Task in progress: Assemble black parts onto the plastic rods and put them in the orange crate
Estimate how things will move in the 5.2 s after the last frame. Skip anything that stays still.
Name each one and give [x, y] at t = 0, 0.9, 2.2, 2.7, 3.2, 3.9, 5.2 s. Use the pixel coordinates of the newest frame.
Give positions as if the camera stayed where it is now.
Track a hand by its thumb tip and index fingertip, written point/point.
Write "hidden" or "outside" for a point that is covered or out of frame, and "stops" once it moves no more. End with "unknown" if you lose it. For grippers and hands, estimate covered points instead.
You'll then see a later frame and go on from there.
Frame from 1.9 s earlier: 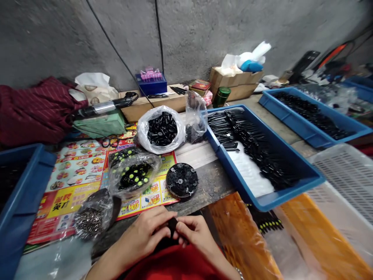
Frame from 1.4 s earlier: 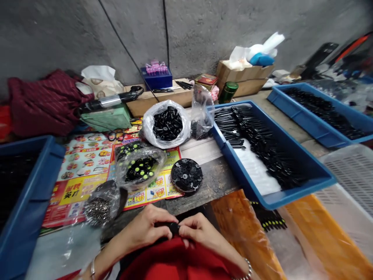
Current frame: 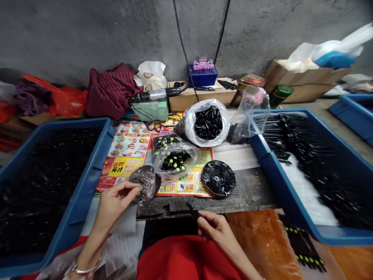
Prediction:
black plastic rod assembly: [194, 212] [202, 215] [199, 221] [197, 208] [166, 196] [171, 185] [197, 200]
black cap with green dot: hidden hidden hidden hidden hidden [183, 192] [200, 201]
left hand: [141, 189]/[140, 188] [198, 214]/[199, 217] [201, 225]/[195, 216] [200, 213]/[198, 217] [166, 196]/[167, 191] [172, 192]/[171, 184] [194, 205]/[195, 199]
right hand: [198, 217]/[191, 222] [202, 218]/[193, 221] [199, 228]/[197, 243] [199, 219]/[191, 218] [174, 168]/[172, 170] [181, 192]/[183, 192] [201, 205]/[199, 197]

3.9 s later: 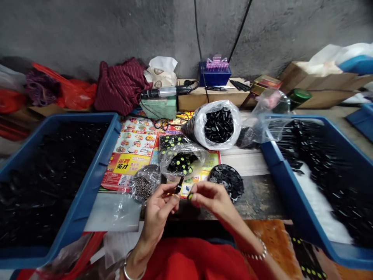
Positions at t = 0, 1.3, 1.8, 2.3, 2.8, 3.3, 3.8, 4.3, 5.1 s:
black plastic rod assembly: [178, 187] [205, 204] [207, 206] [209, 208] [207, 206] [209, 208] stops
black cap with green dot: [191, 196] [208, 206] [210, 206] [212, 208] [210, 206] [211, 207] [212, 207] [213, 207] [214, 205]
left hand: [180, 195]/[178, 186] [202, 210]/[203, 203] [204, 213]/[207, 207] [206, 215]/[209, 210] [206, 212]/[207, 205] [208, 213]/[209, 207] [208, 213]/[208, 207] [212, 215]/[207, 210] [212, 218]/[211, 205]
right hand: [189, 196]/[190, 196] [209, 211]/[207, 201] [209, 212]/[209, 203] [217, 204]/[211, 222] [210, 212]/[212, 205] [214, 206]/[211, 217] [214, 205]/[210, 206] [213, 207]/[210, 201] [215, 207]/[211, 199]

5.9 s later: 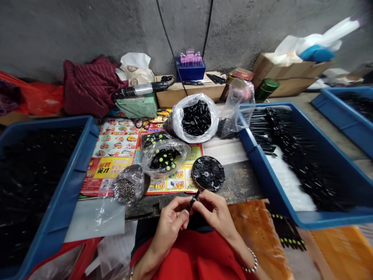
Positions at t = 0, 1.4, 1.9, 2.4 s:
left hand: [192, 210]/[193, 201] [192, 211]/[192, 204] [190, 213]/[191, 208] [187, 216]/[186, 211]
right hand: [194, 203]/[198, 209] [196, 203]/[199, 206] [191, 210]/[190, 200] [192, 212]/[188, 204]

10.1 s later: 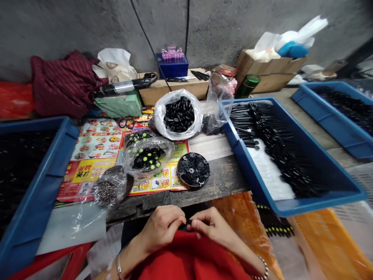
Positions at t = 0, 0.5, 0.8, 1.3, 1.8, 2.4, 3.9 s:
thin black plastic rod: [188, 223] [189, 214] [201, 208] [197, 212] [200, 214] [205, 211] [215, 221]
left hand: [182, 217]/[183, 228] [182, 206]/[184, 209] [182, 206]/[177, 204] [176, 227]/[173, 204] [174, 221]/[169, 202] [179, 188]/[176, 186] [193, 195]/[191, 193]
right hand: [190, 221]/[188, 234] [194, 217]/[189, 222] [205, 214]/[199, 215] [203, 221]/[194, 217] [202, 216]/[199, 221] [214, 217]/[210, 215] [217, 211]/[211, 222]

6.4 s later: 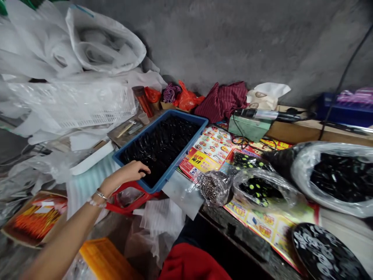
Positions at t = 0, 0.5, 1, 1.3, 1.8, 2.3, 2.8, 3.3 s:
thin black plastic rod: hidden hidden hidden [282, 276] [298, 277] [298, 275] [297, 268] outside
small black oval part: hidden hidden hidden [285, 276] [300, 273] [298, 270] [297, 264] [296, 264]
long black plastic clip piece: hidden hidden [206, 200] [264, 252] [266, 238] [266, 244] [269, 257] [274, 269]
left hand: [143, 175]/[151, 175] [145, 173]/[151, 175] [201, 199]/[210, 201] [242, 240]/[255, 256] [260, 244]/[261, 248] [271, 253]/[267, 247] [270, 275]/outside outside

